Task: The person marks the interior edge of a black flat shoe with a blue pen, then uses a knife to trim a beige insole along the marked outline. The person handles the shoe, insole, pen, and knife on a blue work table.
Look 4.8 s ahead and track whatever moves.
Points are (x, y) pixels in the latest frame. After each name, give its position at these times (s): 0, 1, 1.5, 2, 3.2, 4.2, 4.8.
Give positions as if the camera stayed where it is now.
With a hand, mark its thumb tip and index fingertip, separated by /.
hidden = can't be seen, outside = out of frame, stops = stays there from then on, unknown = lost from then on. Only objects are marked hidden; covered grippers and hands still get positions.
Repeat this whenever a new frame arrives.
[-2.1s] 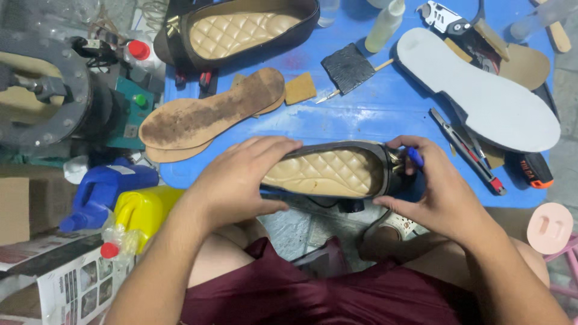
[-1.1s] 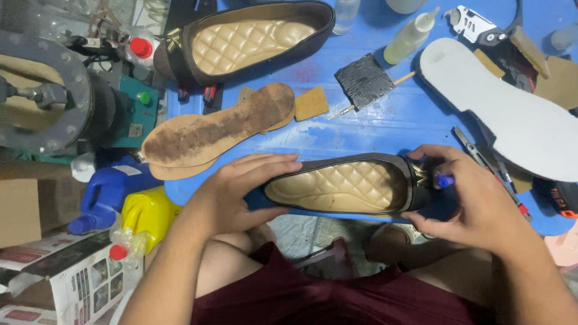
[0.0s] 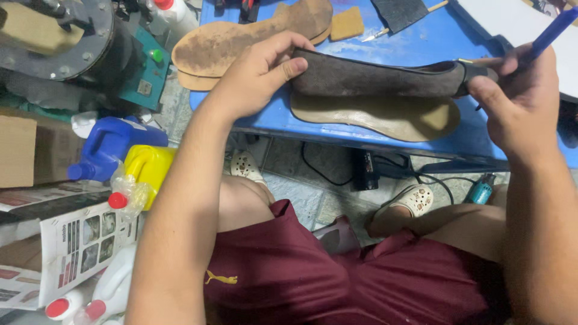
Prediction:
black flat shoe with gold buckle: (388, 78) (393, 74) (392, 78) (389, 73) (387, 83) (379, 103) (380, 93)
blue pen: (531, 52) (537, 48) (533, 52) (535, 51) (532, 51) (493, 91) (508, 85)
left hand: (306, 67)/(310, 52) (305, 70)/(306, 56) (305, 74)/(306, 60) (304, 65)/(306, 52) (299, 79)/(300, 63) (303, 110)/(299, 93) (298, 95)/(297, 80)
right hand: (475, 85)/(508, 68) (484, 74)/(513, 63) (474, 82)/(507, 67) (482, 81)/(513, 72) (470, 88)/(504, 73) (435, 139)/(462, 89) (441, 129)/(480, 82)

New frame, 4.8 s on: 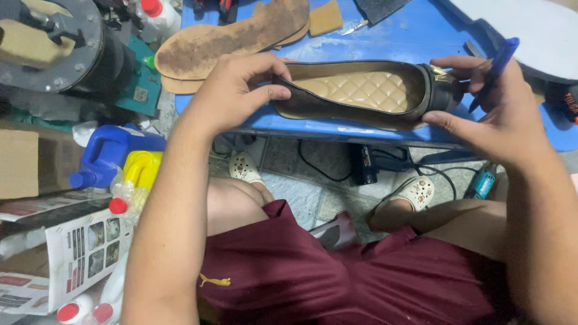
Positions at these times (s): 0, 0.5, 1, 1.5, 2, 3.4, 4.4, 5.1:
blue pen: (493, 75) (486, 79) (481, 82) (502, 73) (505, 67) (329, 151) (336, 152) (369, 155)
left hand: (284, 97)/(283, 82) (285, 109)/(286, 96) (293, 118)/(291, 99) (294, 119)/(291, 102) (291, 118)/(288, 100) (306, 113)/(304, 98) (304, 115)/(302, 100) (302, 117)/(300, 98)
right hand: (430, 123)/(464, 74) (426, 131)/(453, 73) (424, 130)/(461, 84) (449, 110)/(480, 90) (451, 100)/(482, 85) (312, 147)/(311, 133) (322, 148)/(322, 135) (354, 147)/(352, 129)

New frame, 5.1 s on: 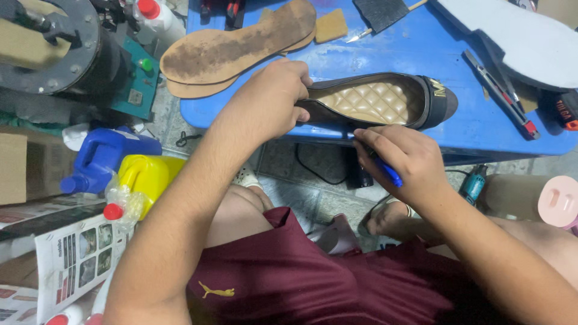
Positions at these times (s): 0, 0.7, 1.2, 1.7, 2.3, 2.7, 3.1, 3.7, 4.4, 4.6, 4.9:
blue pen: (376, 160) (405, 158) (424, 164) (461, 158) (471, 155) (472, 157) (504, 149) (513, 139) (498, 139) (492, 138) (502, 126)
left hand: (307, 120)/(305, 101) (304, 120)/(303, 101) (305, 119)/(303, 101) (306, 119)/(306, 102) (319, 130)/(313, 101) (399, 138)/(396, 121) (399, 138)/(399, 123) (429, 136)/(457, 97) stops
right hand: (360, 151)/(360, 133) (387, 143)/(389, 131) (403, 154)/(407, 142) (435, 151)/(442, 140) (441, 148)/(449, 137) (448, 155)/(454, 142) (474, 143)/(481, 132) (481, 136)/(488, 129) (469, 139)/(474, 130) (466, 140)/(471, 131) (473, 126)/(478, 123)

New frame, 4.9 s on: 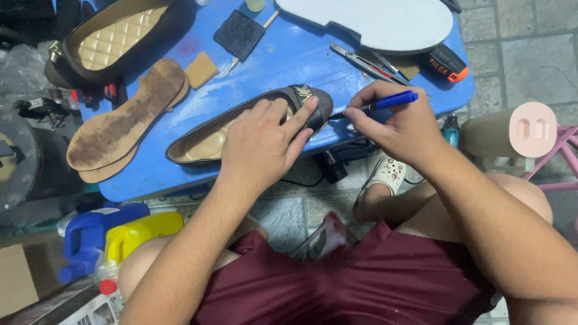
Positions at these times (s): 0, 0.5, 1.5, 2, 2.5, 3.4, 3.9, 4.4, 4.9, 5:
black flat shoe with gold buckle: (249, 127) (250, 128) (248, 137) (252, 143) (257, 146) (256, 142) stops
blue pen: (374, 106) (378, 93) (259, 61) (219, 86) (199, 98) (233, 86) (252, 74) (270, 63) (298, 58) (300, 59)
left hand: (309, 134)/(316, 97) (310, 135)/(318, 98) (238, 177)/(230, 147) (229, 164)/(229, 151) (236, 170)/(234, 153) (230, 168)/(231, 156) (228, 169)/(231, 154) stops
right hand: (349, 114)/(355, 108) (352, 99)/(359, 96) (240, 74)/(242, 77) (208, 105)/(217, 110) (189, 117)/(200, 119) (225, 107)/(235, 109) (242, 95)/(251, 99) (260, 83)/(267, 91) (286, 75)/(288, 83) (289, 76)/(291, 83)

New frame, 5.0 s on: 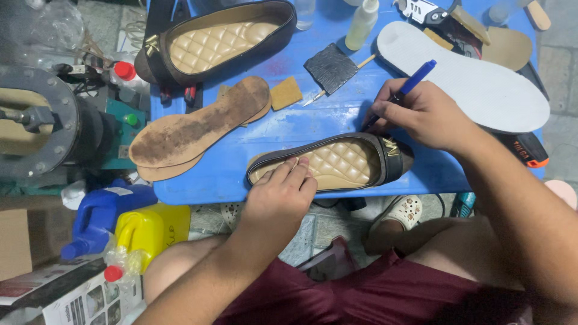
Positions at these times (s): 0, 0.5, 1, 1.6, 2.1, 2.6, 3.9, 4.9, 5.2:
black flat shoe with gold buckle: (330, 163) (332, 162) (335, 163) (343, 170) (315, 130) (299, 83) (300, 159) stops
blue pen: (398, 96) (408, 96) (433, 107) (478, 139) (536, 161) (468, 138) (428, 163) stops
beige insole: hidden hidden hidden hidden (331, 162) (331, 162) (330, 180) (325, 224) (313, 206)
left hand: (297, 193)/(307, 177) (297, 192)/(307, 176) (297, 191)/(309, 175) (299, 194)/(310, 176) (271, 159)/(278, 144) (263, 149)/(268, 135) (270, 203)/(252, 174) (339, 231)/(337, 202) (348, 245)/(349, 229)
right hand: (379, 108)/(376, 115) (385, 107)/(382, 115) (406, 116)/(403, 123) (437, 141)/(429, 145) (496, 146)/(476, 147) (442, 162)/(438, 132) (412, 156)/(406, 141) (384, 267)/(375, 254) (415, 242)/(411, 228)

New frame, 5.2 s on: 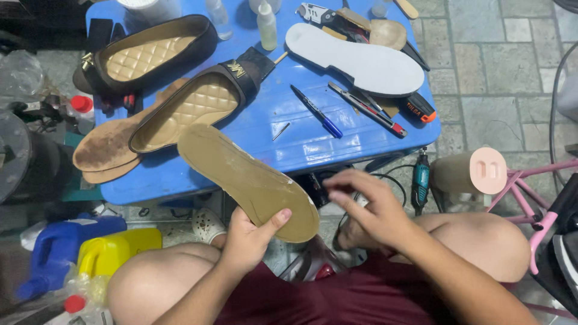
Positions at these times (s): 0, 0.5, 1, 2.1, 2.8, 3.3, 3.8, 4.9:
black flat shoe with gold buckle: (194, 105) (194, 105) (194, 105) (194, 105) (194, 105) (194, 105) (222, 104) (304, 165)
beige insole: (248, 182) (227, 176) (207, 178) (268, 178) (297, 181) (319, 184) (325, 166) (336, 160)
utility knife with red end: (368, 110) (361, 105) (357, 109) (350, 159) (337, 164) (346, 164) (359, 155) (352, 171)
left hand: (286, 213)/(287, 201) (279, 200)/(270, 183) (260, 194)/(249, 178) (282, 199)/(285, 192) (309, 213)/(268, 138) (315, 208)/(280, 134) (250, 142)/(224, 64) (331, 211)/(296, 134)
right hand: (335, 195)/(329, 182) (373, 120)/(368, 107) (368, 129)/(363, 105) (335, 156)/(330, 151) (327, 157)/(316, 158) (355, 169)/(322, 125) (360, 161)/(343, 113) (354, 177)/(336, 133)

